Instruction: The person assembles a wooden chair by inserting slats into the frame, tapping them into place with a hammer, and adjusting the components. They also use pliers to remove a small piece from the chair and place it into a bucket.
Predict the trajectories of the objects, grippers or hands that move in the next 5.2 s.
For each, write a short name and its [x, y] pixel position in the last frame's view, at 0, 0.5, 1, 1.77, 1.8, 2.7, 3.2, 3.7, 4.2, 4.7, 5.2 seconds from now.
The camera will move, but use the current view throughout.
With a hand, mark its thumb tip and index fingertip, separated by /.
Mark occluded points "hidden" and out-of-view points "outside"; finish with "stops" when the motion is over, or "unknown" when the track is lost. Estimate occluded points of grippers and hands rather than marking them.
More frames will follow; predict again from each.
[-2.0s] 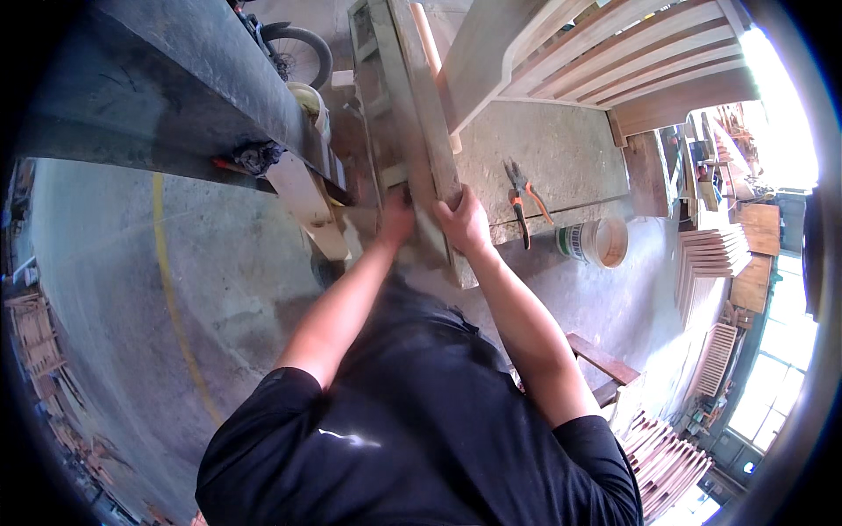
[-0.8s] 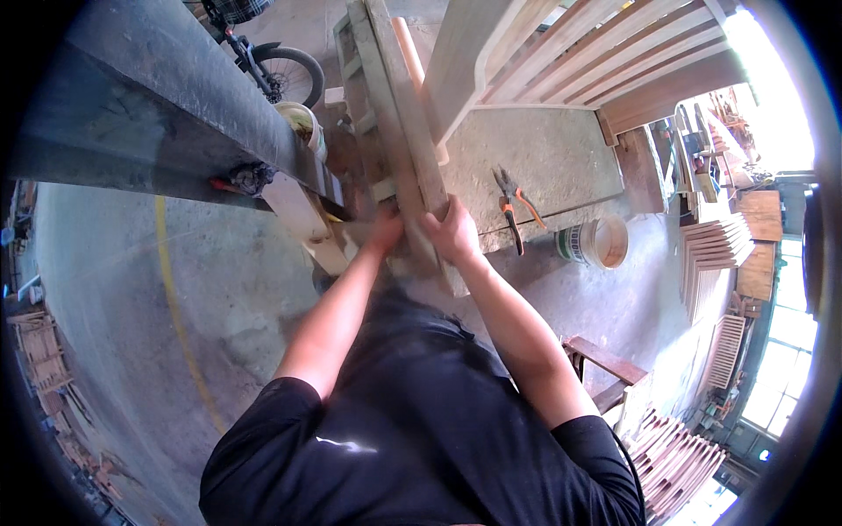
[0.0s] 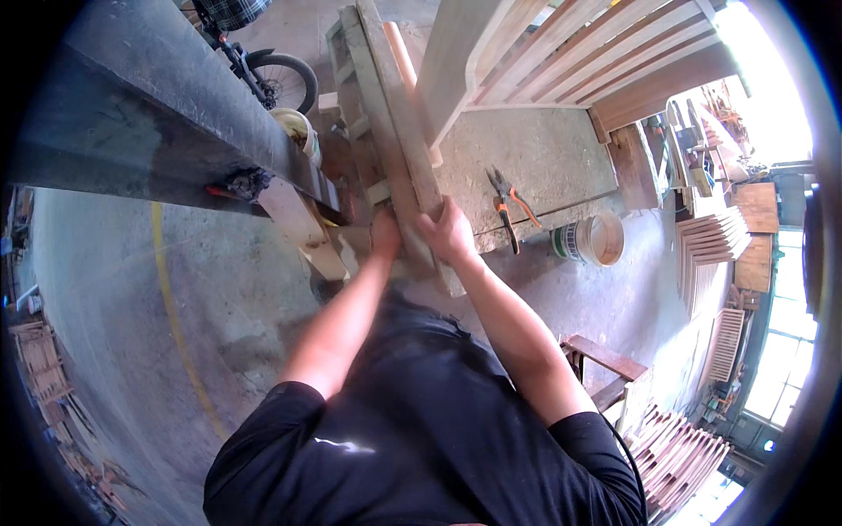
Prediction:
orange-handled pliers: [504, 201] [504, 201] [504, 201] [504, 201] [504, 201] [504, 201] [504, 201] [504, 201] [500, 194] [542, 212] [221, 305]
long weathered wooden beam: [408, 138] [410, 138] [412, 145] [415, 172] stops
left hand: [404, 213]/[400, 205] [404, 212]/[400, 205] [390, 213]/[388, 204] [390, 177]/[395, 175] [392, 174]/[397, 173] [335, 284]/[330, 287] [260, 330]/[260, 338] [278, 297]/[283, 300] [280, 324]/[287, 318] [243, 324]/[252, 325] [190, 297]/[203, 298]
right hand: [422, 217]/[441, 207] [422, 217]/[440, 206] [419, 218]/[438, 209] [441, 324]/[438, 329] [441, 331]/[438, 333] [364, 433]/[357, 429] [332, 416]/[332, 411] [425, 359]/[432, 352] [490, 219]/[515, 192] [528, 218]/[530, 215] [234, 315]/[241, 321]

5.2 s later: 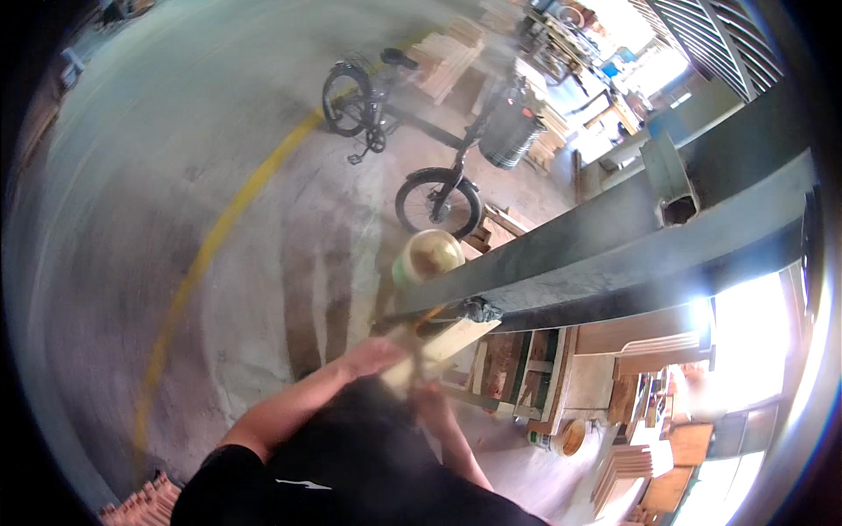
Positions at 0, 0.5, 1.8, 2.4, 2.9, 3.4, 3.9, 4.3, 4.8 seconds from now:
orange-handled pliers: [416, 375] [391, 229] [540, 268] [531, 253] [450, 140] [423, 124] stops
left hand: [397, 353]/[393, 358] [399, 205]/[396, 220] [416, 140]/[409, 146] [449, 152]/[441, 157] [448, 149]/[446, 151] [421, 129]/[419, 132] [429, 133]/[426, 136] stops
right hand: [419, 387]/[412, 393] [379, 264]/[375, 267] [532, 264]/[535, 263] [513, 249]/[513, 251] [531, 253]/[527, 243] [547, 296]/[552, 292] [547, 292]/[553, 291] [550, 291]/[552, 292] [548, 298]/[552, 294]

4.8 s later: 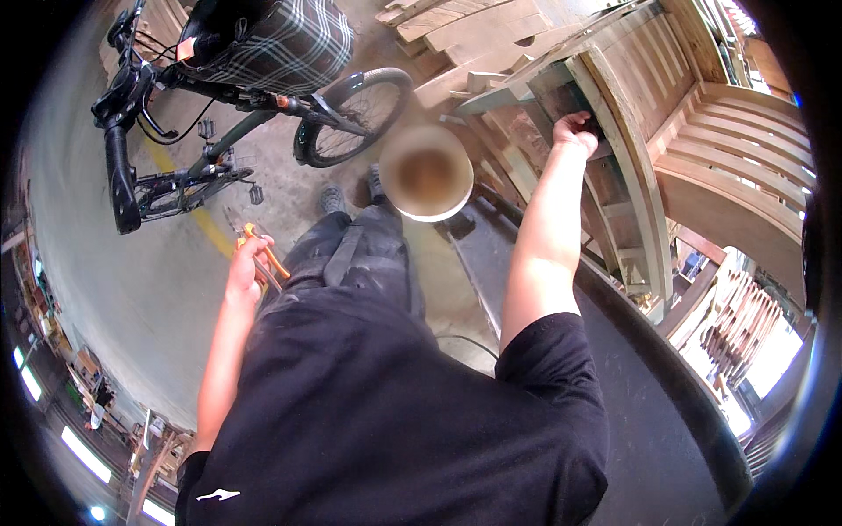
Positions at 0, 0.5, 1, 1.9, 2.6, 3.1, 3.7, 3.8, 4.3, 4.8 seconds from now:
orange-handled pliers: [253, 243] [252, 240] [253, 242] [254, 233] [252, 234] [253, 230] [257, 227] [258, 229] [270, 270] [347, 355]
left hand: [261, 238]/[268, 239] [260, 239]/[266, 239] [261, 242]/[268, 242] [263, 235]/[269, 236] [262, 236]/[270, 237] [264, 235]/[271, 236] [272, 237]/[277, 234] [273, 239]/[279, 237] [272, 259]/[281, 253] [353, 354]/[361, 358]
right hand: [593, 122]/[595, 115] [596, 122]/[598, 115] [598, 120]/[600, 112] [595, 120]/[597, 112] [596, 119]/[599, 113] [593, 119]/[596, 112] [583, 118]/[583, 116] [554, 118]/[552, 119] [320, 252]/[325, 245] [370, 384]/[375, 375]

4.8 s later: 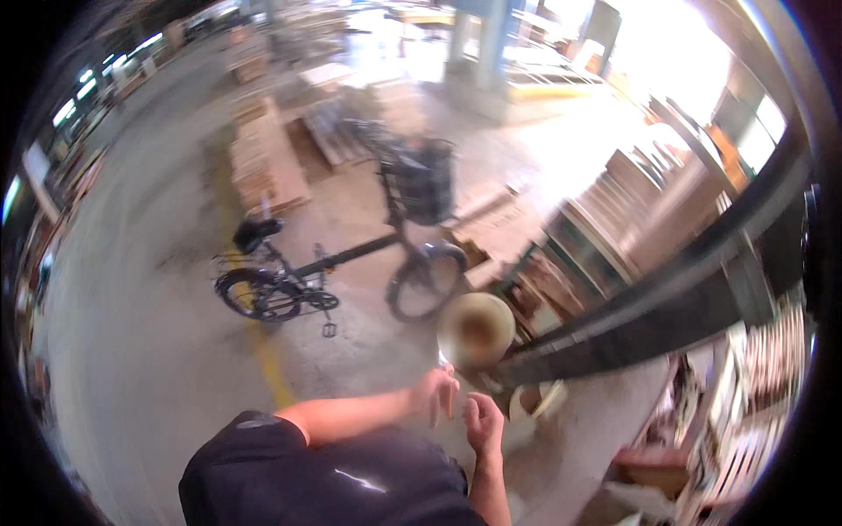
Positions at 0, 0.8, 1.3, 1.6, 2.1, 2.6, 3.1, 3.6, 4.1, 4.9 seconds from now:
orange-handled pliers: [443, 381] [611, 484] [693, 446] hidden hidden hidden hidden hidden hidden hidden
slatted wooden chair frame: [671, 210] [671, 210] [671, 210] [671, 210] [671, 210] [671, 210] [657, 189] [660, 178] [676, 183] [678, 181]
long weathered wooden beam: [611, 263] [611, 263] [611, 263] [611, 263] [611, 263] [611, 263] [611, 263] [611, 263] [611, 263] [615, 316]
left hand: [451, 377]/[456, 386] [614, 497]/[597, 496] [669, 421]/[662, 421] [669, 356]/[665, 359] [653, 316]/[641, 316] [648, 255]/[630, 254] [632, 261]/[619, 271] [627, 270]/[615, 275] [643, 266]/[631, 271] [663, 330]/[661, 342]
right hand: [466, 405]/[470, 397] [593, 499]/[610, 491] [686, 445]/[687, 449] [704, 432]/[701, 433] [695, 428]/[694, 432] [693, 259]/[693, 252] [679, 166]/[677, 166] [685, 152]/[683, 151] [701, 142]/[699, 144] [692, 191]/[690, 187]

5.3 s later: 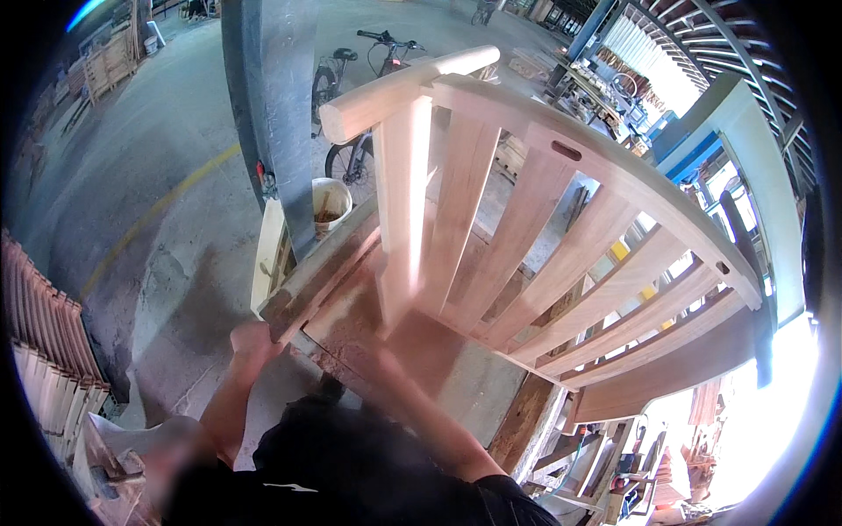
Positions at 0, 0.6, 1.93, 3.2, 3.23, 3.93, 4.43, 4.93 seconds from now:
long weathered wooden beam: [329, 283] [337, 264] [348, 311] [342, 324] [340, 323] [330, 321] [345, 318] [350, 315]
left hand: [280, 345]/[265, 337] [288, 352]/[274, 345] [293, 417]/[277, 412] [280, 355]/[286, 364] [280, 355]/[288, 364] [307, 345]/[306, 345] [319, 340]/[322, 343] [319, 343]/[326, 344]
right hand: [354, 354]/[353, 344] [326, 306]/[313, 286] [316, 370]/[327, 360] [297, 385]/[322, 385] [295, 385]/[322, 384] [297, 366]/[314, 355] [309, 365]/[324, 360] [309, 367]/[323, 357]

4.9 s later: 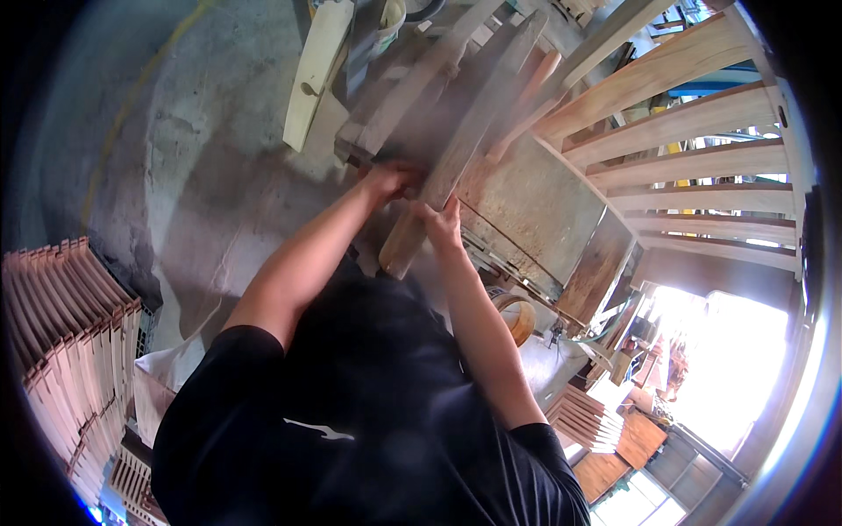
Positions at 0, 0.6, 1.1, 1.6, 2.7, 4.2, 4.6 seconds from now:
long weathered wooden beam: [467, 138] [470, 133] [471, 132] [468, 137] [457, 127] [457, 114] [464, 114]
left hand: [417, 172]/[423, 171] [421, 174]/[412, 171] [425, 172]/[419, 176] [411, 179]/[410, 176] [495, 38]/[500, 39] [490, 46]/[495, 46] [491, 48]/[495, 47]
right hand: [416, 204]/[426, 189] [415, 205]/[430, 190] [416, 206]/[422, 194] [414, 203]/[433, 191] [413, 217]/[440, 199] stops

